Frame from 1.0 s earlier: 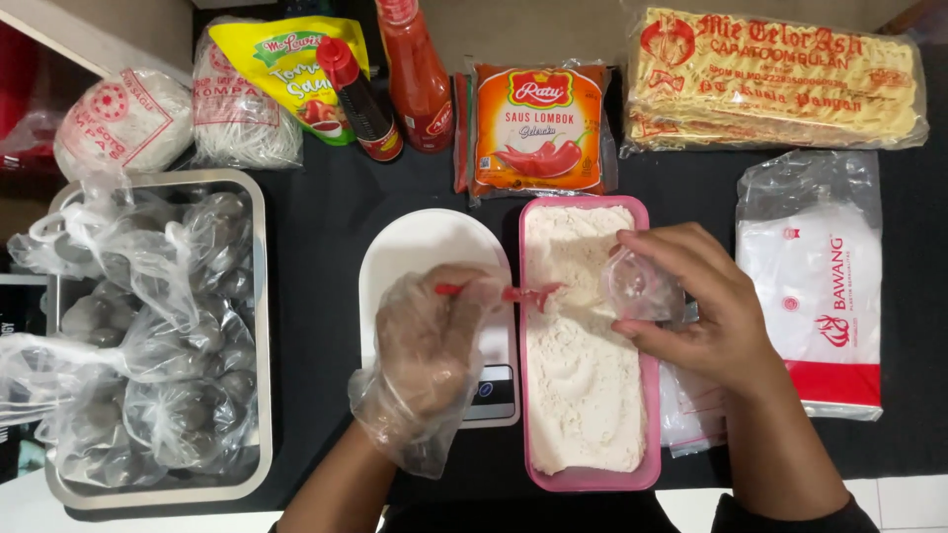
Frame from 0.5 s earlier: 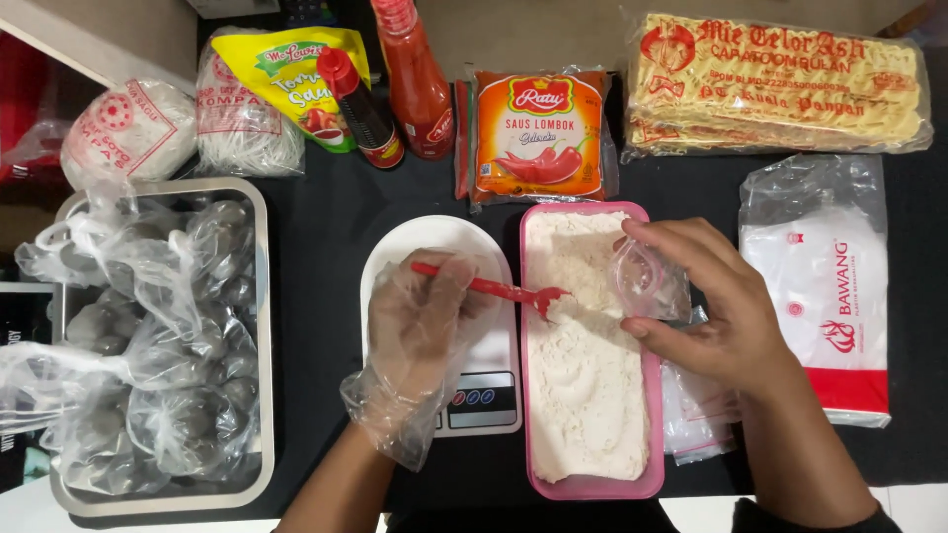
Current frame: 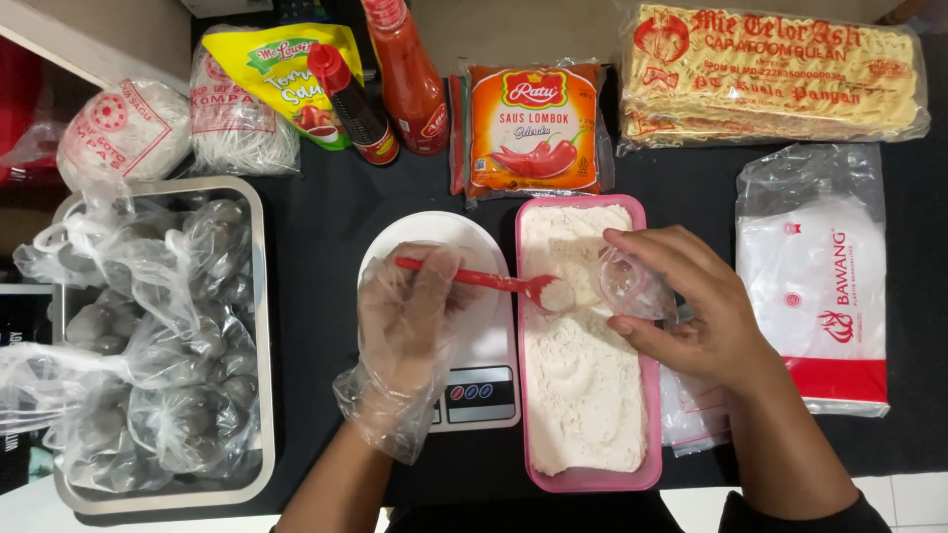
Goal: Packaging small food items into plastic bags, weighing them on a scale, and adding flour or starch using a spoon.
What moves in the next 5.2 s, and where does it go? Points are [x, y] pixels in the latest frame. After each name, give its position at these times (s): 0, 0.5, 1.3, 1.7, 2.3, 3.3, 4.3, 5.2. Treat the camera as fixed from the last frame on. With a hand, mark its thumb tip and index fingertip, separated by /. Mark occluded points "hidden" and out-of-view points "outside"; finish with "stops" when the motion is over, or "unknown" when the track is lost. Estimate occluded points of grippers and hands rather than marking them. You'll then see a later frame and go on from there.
red plastic spoon: [489, 280] [488, 282] [461, 280] [533, 335] [533, 330] [492, 295] [484, 282] [480, 279]
small clear zip bag: [637, 286] [636, 288] [616, 300] [602, 308] [600, 314] [629, 287] stops
left hand: [452, 250]/[472, 276] [449, 250]/[470, 268] [400, 250]/[420, 260] [530, 340]/[538, 329] [488, 355]/[535, 332] [462, 272]/[483, 285] [443, 257]/[465, 269] [440, 257]/[459, 267]
right hand: [611, 321]/[614, 239] [607, 319]/[609, 239] [584, 330]/[587, 253] [568, 341]/[571, 266] [572, 342]/[572, 270] [601, 315]/[603, 241] [618, 307]/[603, 239] [613, 313]/[602, 242]

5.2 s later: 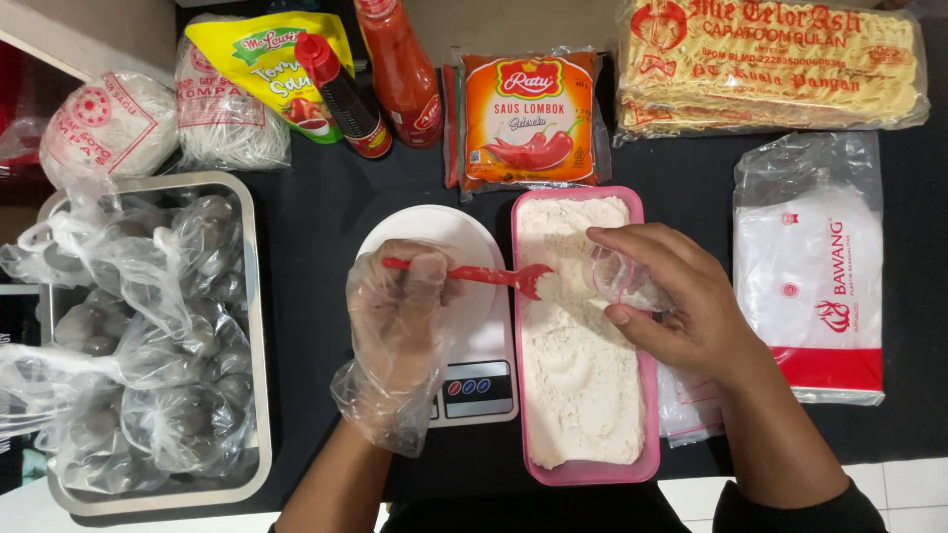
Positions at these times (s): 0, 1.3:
red plastic spoon: [474, 274] [539, 313]
small clear zip bag: [628, 281] [602, 308]
left hand: [432, 252]/[452, 262] [491, 332]/[522, 334]
right hand: [608, 307]/[597, 235] [568, 334]/[569, 260]

